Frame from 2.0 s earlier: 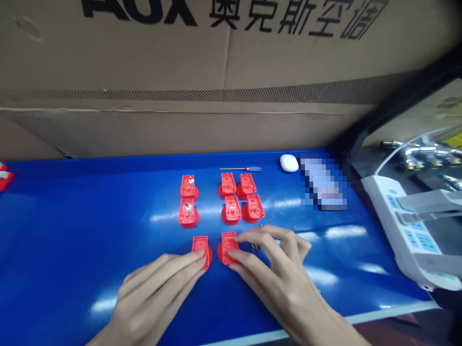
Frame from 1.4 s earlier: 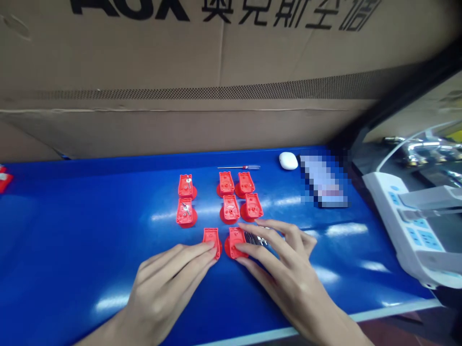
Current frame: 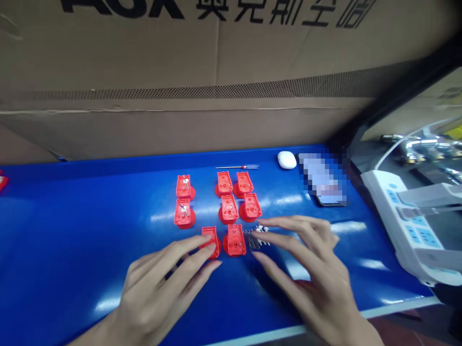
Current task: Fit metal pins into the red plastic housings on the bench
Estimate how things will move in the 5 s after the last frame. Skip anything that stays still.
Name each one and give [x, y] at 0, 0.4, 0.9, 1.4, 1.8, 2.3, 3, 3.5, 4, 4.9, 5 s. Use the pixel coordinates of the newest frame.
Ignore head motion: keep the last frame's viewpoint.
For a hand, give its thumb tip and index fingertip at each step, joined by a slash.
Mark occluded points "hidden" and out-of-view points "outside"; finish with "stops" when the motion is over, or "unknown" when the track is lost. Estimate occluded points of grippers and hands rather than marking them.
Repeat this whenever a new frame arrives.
left hand: [203, 262]/[212, 251] [227, 267]/[240, 248] [223, 268]/[240, 254] [223, 268]/[240, 255] [219, 264]/[235, 253] [219, 265]/[234, 254] [219, 267]/[236, 255] [216, 269]/[234, 257] [213, 269]/[232, 259] stops
right hand: [266, 254]/[256, 237] [264, 250]/[254, 234] [259, 245]/[252, 235] [258, 244]/[252, 236] [263, 247]/[253, 232] [253, 248]/[245, 234] [253, 250]/[244, 233] [270, 262]/[254, 248] [267, 269]/[253, 246] stops

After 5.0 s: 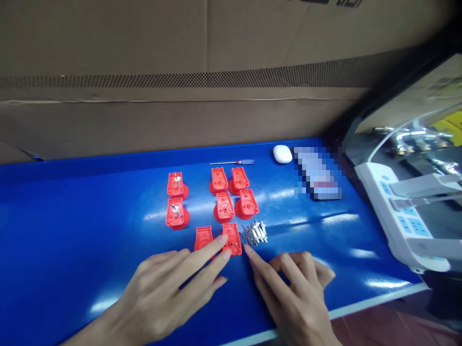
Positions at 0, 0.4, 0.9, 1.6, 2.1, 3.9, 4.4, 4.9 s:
thin metal pin: hidden [243, 253] [242, 259] [243, 262] [221, 283] [225, 285] [228, 275] [238, 251]
left hand: [208, 273]/[228, 256] [204, 272]/[230, 259] [217, 300]/[242, 278] [240, 295]/[249, 273] [230, 282]/[242, 283] [217, 286]/[225, 289] [209, 271]/[217, 263] [206, 267]/[210, 263]
right hand: [263, 270]/[249, 245] [262, 280]/[248, 257] [271, 256]/[266, 246] [270, 252]/[266, 245] [259, 282]/[256, 280] unknown

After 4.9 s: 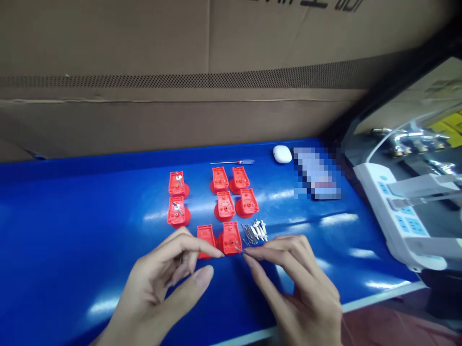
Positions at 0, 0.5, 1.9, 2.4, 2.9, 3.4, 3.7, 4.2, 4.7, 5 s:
red plastic housing: [231, 237] [231, 237] [234, 252] stops
thin metal pin: [239, 249] [244, 254] [246, 257] [246, 257] [245, 258] [248, 260] [246, 258] [245, 257] [250, 261] [245, 256]
left hand: [208, 263]/[211, 260] [228, 256]/[230, 241] [220, 256]/[231, 251] [223, 258]/[232, 256] [226, 260]/[233, 262] [224, 258]/[233, 263] [224, 258]/[232, 261] [225, 257]/[232, 256] [225, 256]/[231, 251] [223, 258]/[232, 252]
right hand: [258, 262]/[252, 257] [260, 265]/[255, 261] [263, 272]/[256, 268] [261, 271]/[255, 265] [257, 272]/[254, 279] [254, 267]/[257, 277] [256, 269]/[251, 267] [254, 263]/[258, 285] [248, 259]/[253, 267] [256, 265]/[251, 261]

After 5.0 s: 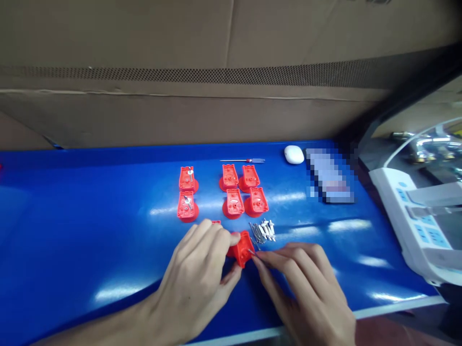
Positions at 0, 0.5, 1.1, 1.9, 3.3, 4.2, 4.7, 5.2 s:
red plastic housing: [242, 248] [242, 249] [245, 251] [261, 267] [249, 256] [233, 243] stops
thin metal pin: [253, 253] [255, 256] [262, 263] [298, 294] [279, 273] [254, 249] stops
left hand: [230, 253]/[240, 248] [232, 254]/[240, 249] [233, 254]/[245, 247] [237, 268]/[240, 256] [235, 246]/[237, 267] [221, 246]/[217, 282] [220, 246]/[212, 280] [224, 246]/[221, 281]
right hand: [264, 262]/[259, 258] [260, 257]/[266, 278] [262, 269]/[265, 263] [273, 285]/[285, 240] [260, 276]/[268, 229] [280, 284]/[262, 259] [276, 270]/[260, 252] [272, 267]/[262, 249]

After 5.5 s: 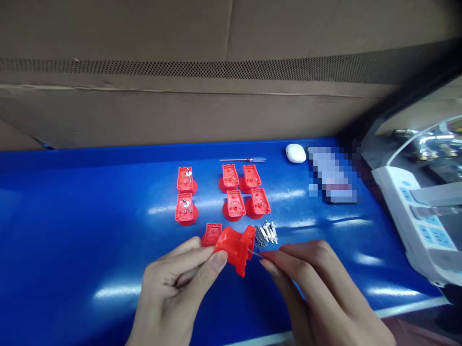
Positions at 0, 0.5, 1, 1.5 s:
red plastic housing: [236, 248] [243, 253] [254, 281] [247, 267]
thin metal pin: [257, 255] [271, 265] [269, 278] [267, 293]
left hand: [225, 251]/[221, 296] [229, 257]/[234, 278] unknown
right hand: [272, 268]/[265, 264] [272, 271]/[270, 243] [260, 292]/[257, 263] [259, 311]/[268, 233]

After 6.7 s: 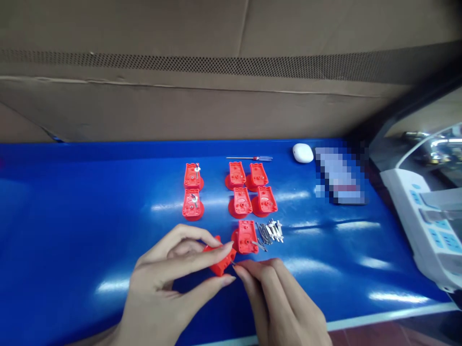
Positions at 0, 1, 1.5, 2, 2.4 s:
left hand: [227, 271]/[233, 254] [231, 271]/[229, 245] [232, 271]/[228, 241] [232, 273]/[230, 247] [232, 276]/[229, 249]
right hand: [244, 277]/[239, 274] [246, 276]/[247, 263] unknown

